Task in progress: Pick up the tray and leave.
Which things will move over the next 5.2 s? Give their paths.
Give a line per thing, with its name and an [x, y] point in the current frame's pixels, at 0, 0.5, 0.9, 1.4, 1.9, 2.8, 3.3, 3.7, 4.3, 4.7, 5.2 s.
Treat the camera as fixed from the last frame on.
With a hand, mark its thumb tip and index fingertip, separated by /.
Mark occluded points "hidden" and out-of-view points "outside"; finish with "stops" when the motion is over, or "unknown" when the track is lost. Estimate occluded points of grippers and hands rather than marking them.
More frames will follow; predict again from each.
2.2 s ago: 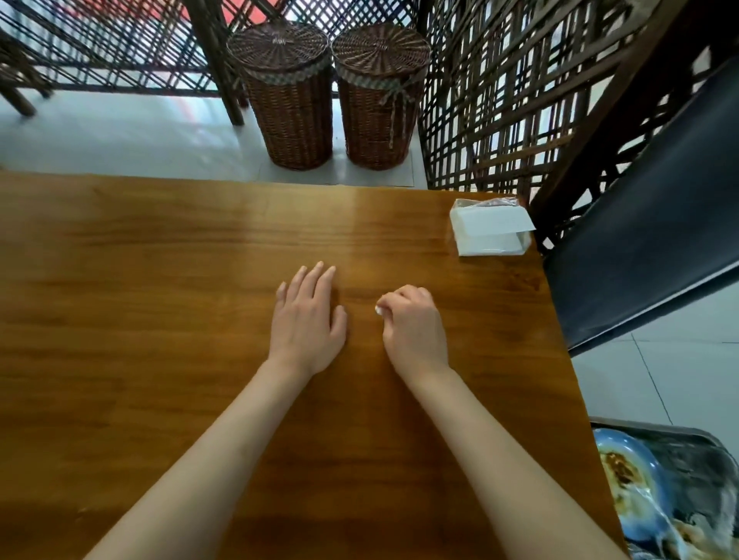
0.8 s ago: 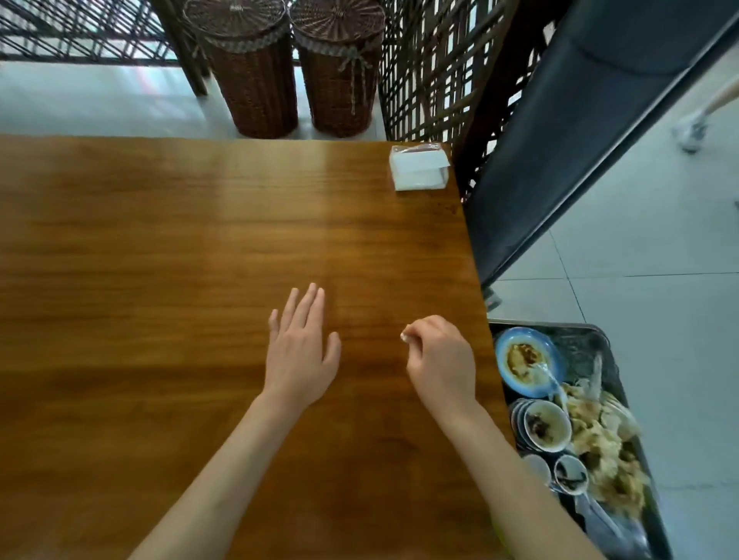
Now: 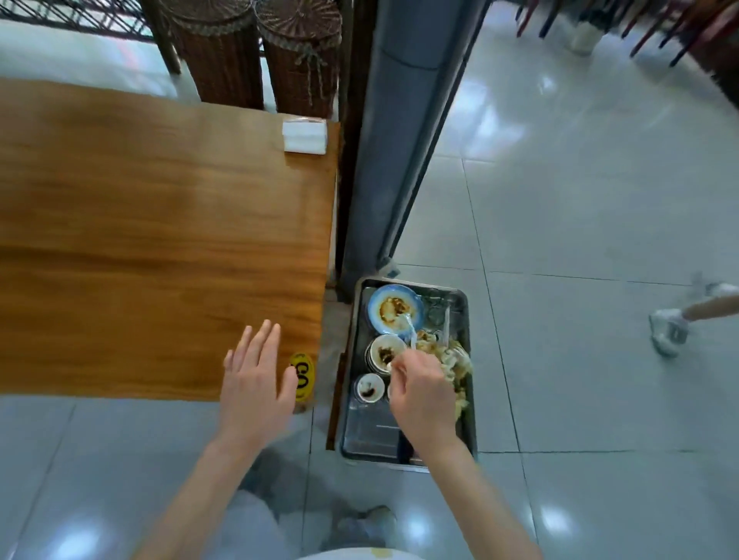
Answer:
small crumpled white napkin: [391, 366] [466, 366] [477, 327] [478, 342] [465, 346] hidden hidden hidden hidden hidden hidden
left hand: [292, 362]/[277, 322] [375, 369]/[360, 330] [416, 343]/[390, 317] [464, 385]/[424, 378] [473, 386]/[441, 389] [443, 400]/[414, 416] [424, 421]/[399, 435] [417, 442]/[396, 450] [416, 447]/[397, 460] [418, 454]/[399, 467] [409, 454]/[393, 468]
right hand: [394, 370]/[393, 370] [468, 360]/[463, 363] [480, 326]/[473, 324] [479, 341]/[471, 339] [463, 344]/[455, 340] [434, 327]/[415, 315] [418, 305]/[401, 289] [417, 298]/[404, 291] [416, 292]/[400, 283] stops

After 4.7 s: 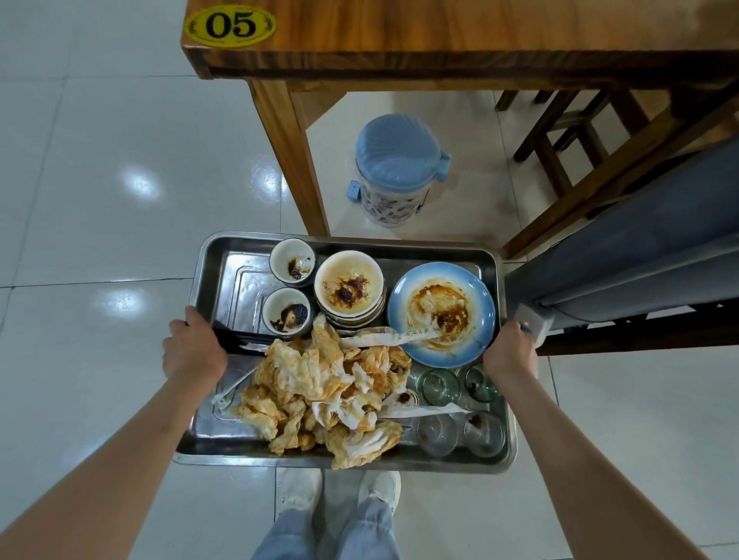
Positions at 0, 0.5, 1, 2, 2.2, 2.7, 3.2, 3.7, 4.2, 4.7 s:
metal tray with dirty dishes and used napkins: [348, 351] [353, 351] [353, 352] [350, 351] [350, 352] [349, 355] [354, 359] [361, 372] [387, 425] [444, 539]
left hand: [208, 347]/[193, 317] [209, 332]/[192, 307] [209, 334]/[193, 309] [204, 342]/[189, 327] [200, 344]/[190, 327] [198, 339]/[187, 325] [200, 347]/[191, 331] [169, 349]/[157, 329] [119, 374]/[105, 344] [84, 418]/[76, 363]
right hand: [499, 350]/[504, 334] [500, 349]/[506, 335] [496, 350]/[505, 336] [494, 351]/[504, 337] [494, 351]/[506, 333] [497, 349]/[506, 333] [507, 359]/[520, 338] [556, 385]/[566, 370] [701, 501]/[708, 487] outside

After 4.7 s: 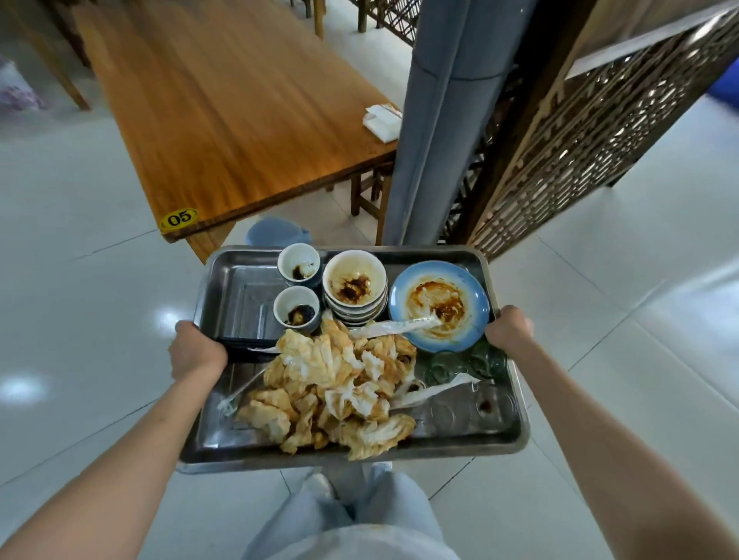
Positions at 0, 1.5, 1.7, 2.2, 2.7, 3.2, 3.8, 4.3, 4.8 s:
metal tray with dirty dishes and used napkins: [352, 354] outside outside outside outside outside outside outside outside
left hand: [209, 347]/[197, 335] [641, 332]/[623, 309] [685, 296]/[669, 274] outside outside outside outside outside outside
right hand: [491, 327]/[497, 325] outside outside outside outside outside outside outside outside

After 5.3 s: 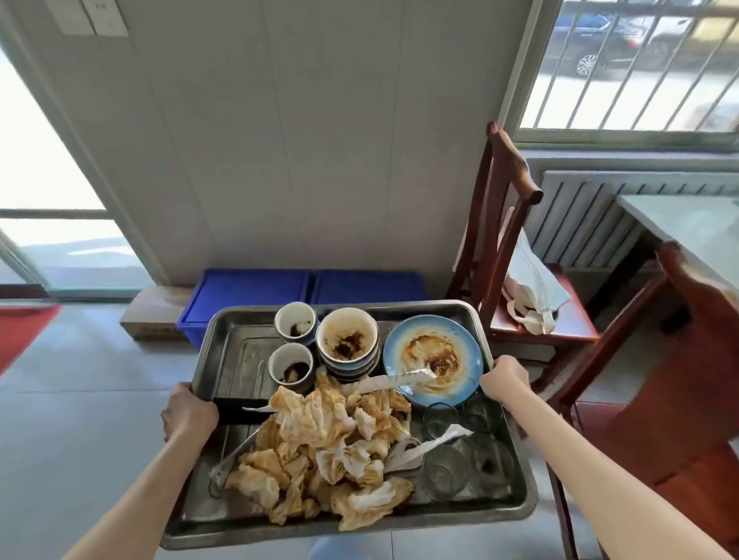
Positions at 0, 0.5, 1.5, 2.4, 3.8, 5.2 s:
metal tray with dirty dishes and used napkins: [348, 417] [348, 300] [358, 249] [368, 288] [368, 301] [368, 297]
left hand: [205, 408]/[197, 395] [251, 289]/[245, 283] [292, 241]/[287, 237] [315, 279]/[311, 275] [319, 295]/[313, 290] [329, 290]/[318, 283]
right hand: [484, 380]/[491, 374] [446, 286]/[451, 286] [424, 247]/[430, 247] [423, 284]/[426, 283] [418, 297]/[420, 294] [411, 288]/[416, 286]

